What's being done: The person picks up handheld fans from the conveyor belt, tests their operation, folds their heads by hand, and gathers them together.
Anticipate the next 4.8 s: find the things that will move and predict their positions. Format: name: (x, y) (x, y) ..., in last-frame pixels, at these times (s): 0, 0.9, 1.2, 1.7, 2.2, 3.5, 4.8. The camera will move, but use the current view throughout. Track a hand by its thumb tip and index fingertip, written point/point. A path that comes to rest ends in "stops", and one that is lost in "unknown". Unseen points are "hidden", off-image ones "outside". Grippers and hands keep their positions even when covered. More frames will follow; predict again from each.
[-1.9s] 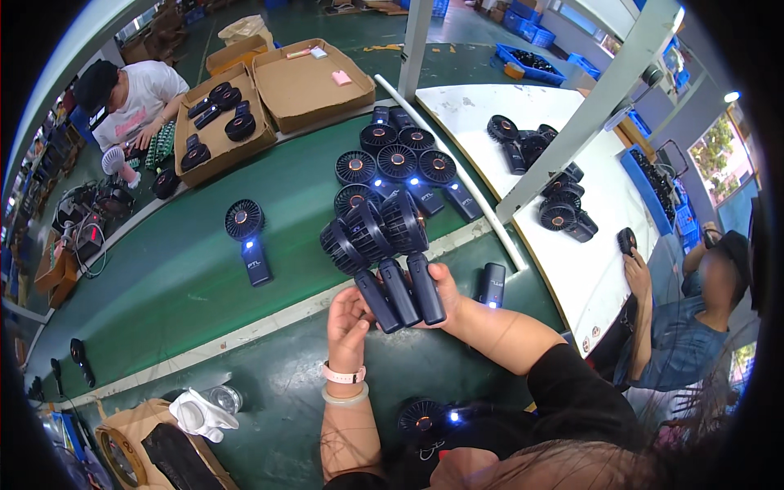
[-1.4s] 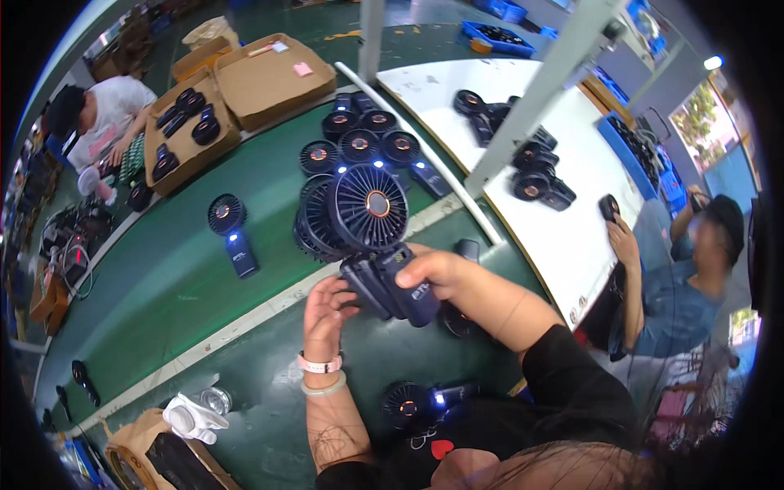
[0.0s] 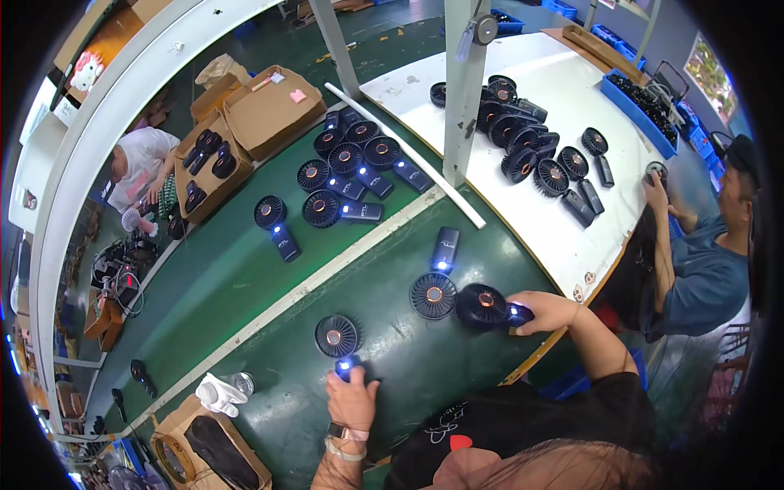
navy handheld fan: (341, 349) (316, 265) (318, 266) (310, 274) (305, 270) (272, 116) (272, 116)
navy handheld fan: (492, 310) (438, 241) (423, 206) (330, 224) (334, 237) (311, 273) (285, 270)
navy handheld fan: (338, 209) (338, 209) (338, 209) (338, 209) (338, 209) (338, 209) (367, 215)
left hand: (375, 383)/(357, 370) (313, 300)/(329, 281) (316, 299)/(330, 278) (310, 304)/(323, 283) (305, 300)/(318, 282) (312, 299)/(327, 274) (289, 299)/(302, 275)
right hand: (520, 332)/(505, 310) (456, 269)/(455, 234) (433, 248)/(434, 216) (354, 239)/(332, 243) (342, 276)/(338, 259) (337, 299)/(338, 298) (391, 229)/(374, 201)

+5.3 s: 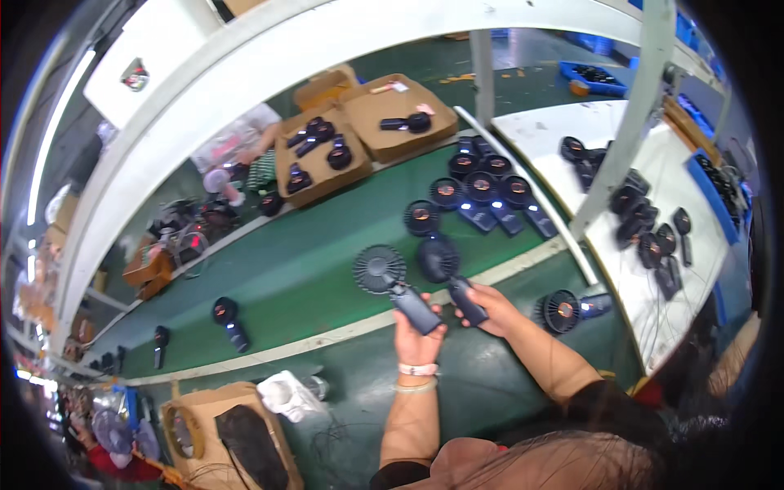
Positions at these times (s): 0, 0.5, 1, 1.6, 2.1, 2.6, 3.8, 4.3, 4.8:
navy handheld fan: (393, 284) (397, 282) (398, 285) (396, 282) (401, 282) (403, 281) (485, 411) stops
navy handheld fan: (448, 274) (456, 270) (461, 269) (461, 269) (461, 269) (463, 268) (439, 292) (430, 356) (469, 374)
navy handheld fan: (229, 321) (229, 321) (229, 321) (229, 321) (229, 321) (229, 321) (229, 321) (302, 288) (391, 267)
left hand: (390, 312)/(413, 294) (393, 313)/(413, 294) (394, 314)/(409, 291) (397, 312)/(415, 293) (399, 312)/(416, 293) (401, 312)/(419, 293) (426, 396)/(429, 378) (320, 299)/(302, 310) (380, 306)/(402, 282)
right hand: (469, 291)/(457, 289) (471, 303)/(461, 288) (472, 305)/(461, 286) (473, 304)/(462, 287) (475, 302)/(464, 290) (477, 301)/(463, 285) (451, 323)/(443, 295) (460, 357)/(441, 340) (490, 363)/(469, 347)

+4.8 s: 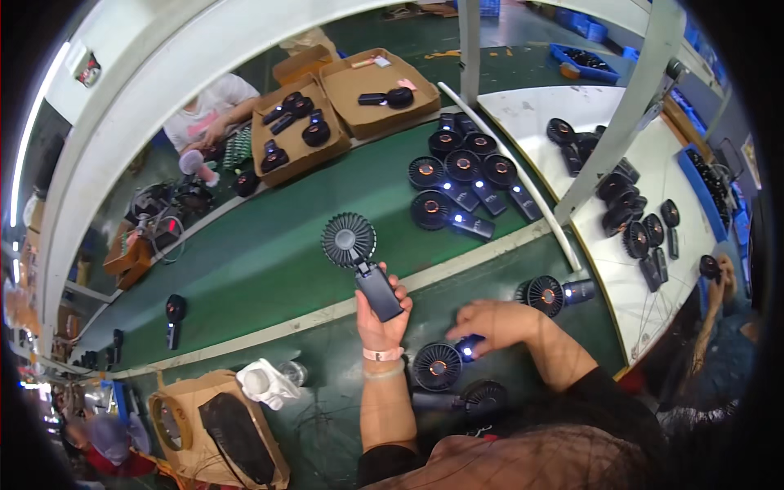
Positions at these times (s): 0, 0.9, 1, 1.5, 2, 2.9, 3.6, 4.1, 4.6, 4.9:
navy handheld fan: (360, 260) (304, 273) (304, 273) (321, 279) (318, 275) (338, 217) (344, 211) (370, 207) (477, 218) (488, 224)
navy handheld fan: (446, 216) (446, 216) (446, 216) (443, 215) (426, 215) (421, 235) (427, 229) (427, 235) (441, 231) (441, 230)
left hand: (356, 290)/(379, 265) (370, 299)/(379, 268) (371, 299)/(380, 268) (405, 289)/(388, 270) (401, 288)/(385, 268) (400, 292)/(386, 274) (405, 296)/(390, 277) (407, 298)/(389, 278) (424, 300)/(405, 280) (420, 307)/(411, 291)
right hand: (470, 348)/(449, 332) (441, 305)/(447, 304) (445, 308)/(450, 306) (468, 248)/(474, 213) (456, 240)/(446, 229) (451, 279)/(431, 262) (456, 272)/(432, 249) (462, 245)/(429, 262) (442, 266)/(437, 243) (438, 266)/(432, 241)

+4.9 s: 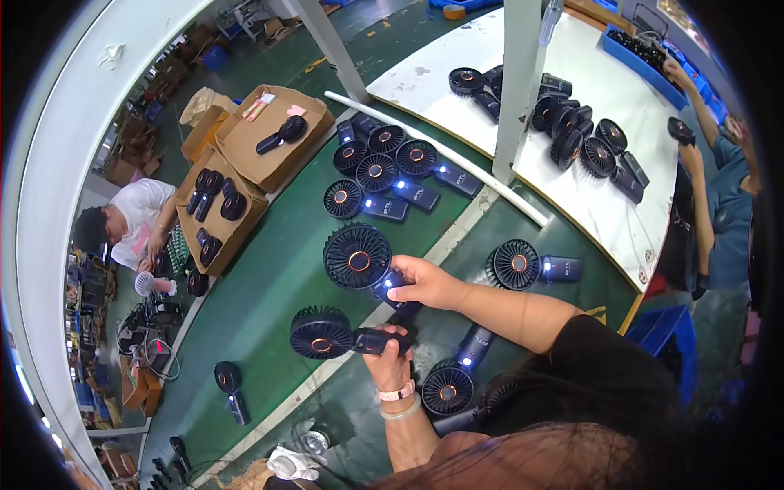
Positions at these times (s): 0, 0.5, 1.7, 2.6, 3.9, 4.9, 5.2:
navy handheld fan: (343, 336) (343, 343) (330, 341) (328, 344) (333, 345) (332, 353) (331, 359)
navy handheld fan: (370, 267) (368, 265) (333, 319) (323, 324) (334, 320) (331, 327) (335, 336)
navy handheld fan: (360, 202) (360, 202) (357, 199) (374, 269) (373, 273) (353, 279) (351, 304)
left hand: (392, 341)/(378, 328) (393, 349)/(374, 333) (373, 356)/(348, 323) (372, 356)/(346, 324) (379, 362)/(353, 325) (375, 368)/(361, 319) (372, 379)/(367, 327)
right hand: (390, 296)/(374, 271) (388, 297)/(372, 272) (368, 221)/(368, 204) (392, 293)/(380, 277) (392, 303)/(376, 281) (390, 313)/(368, 283) (394, 320)/(367, 309)

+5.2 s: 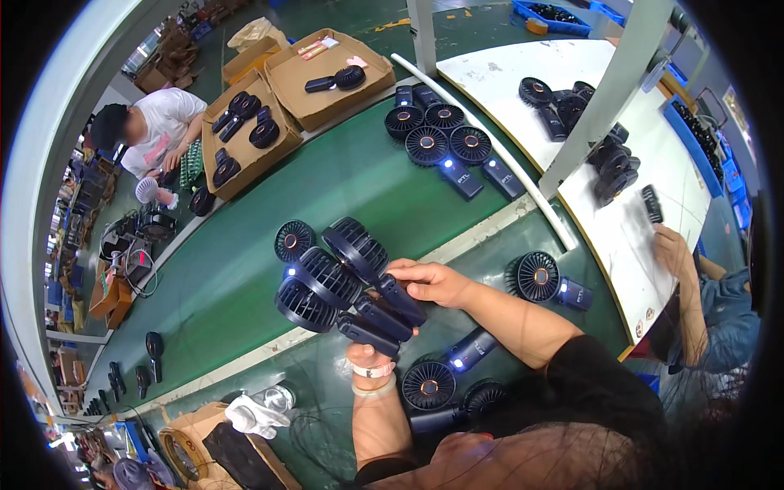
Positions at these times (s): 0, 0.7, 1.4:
navy handheld fan: (330, 316) (332, 313) (359, 249)
navy handheld fan: (350, 292) (352, 288) (380, 269)
navy handheld fan: (371, 265) (372, 263) (404, 296)
left hand: (368, 348)/(376, 293) (370, 348)/(379, 289) (426, 321)/(408, 288)
right hand: (408, 294)/(382, 275) (410, 287)/(385, 273) (398, 333)/(382, 270)

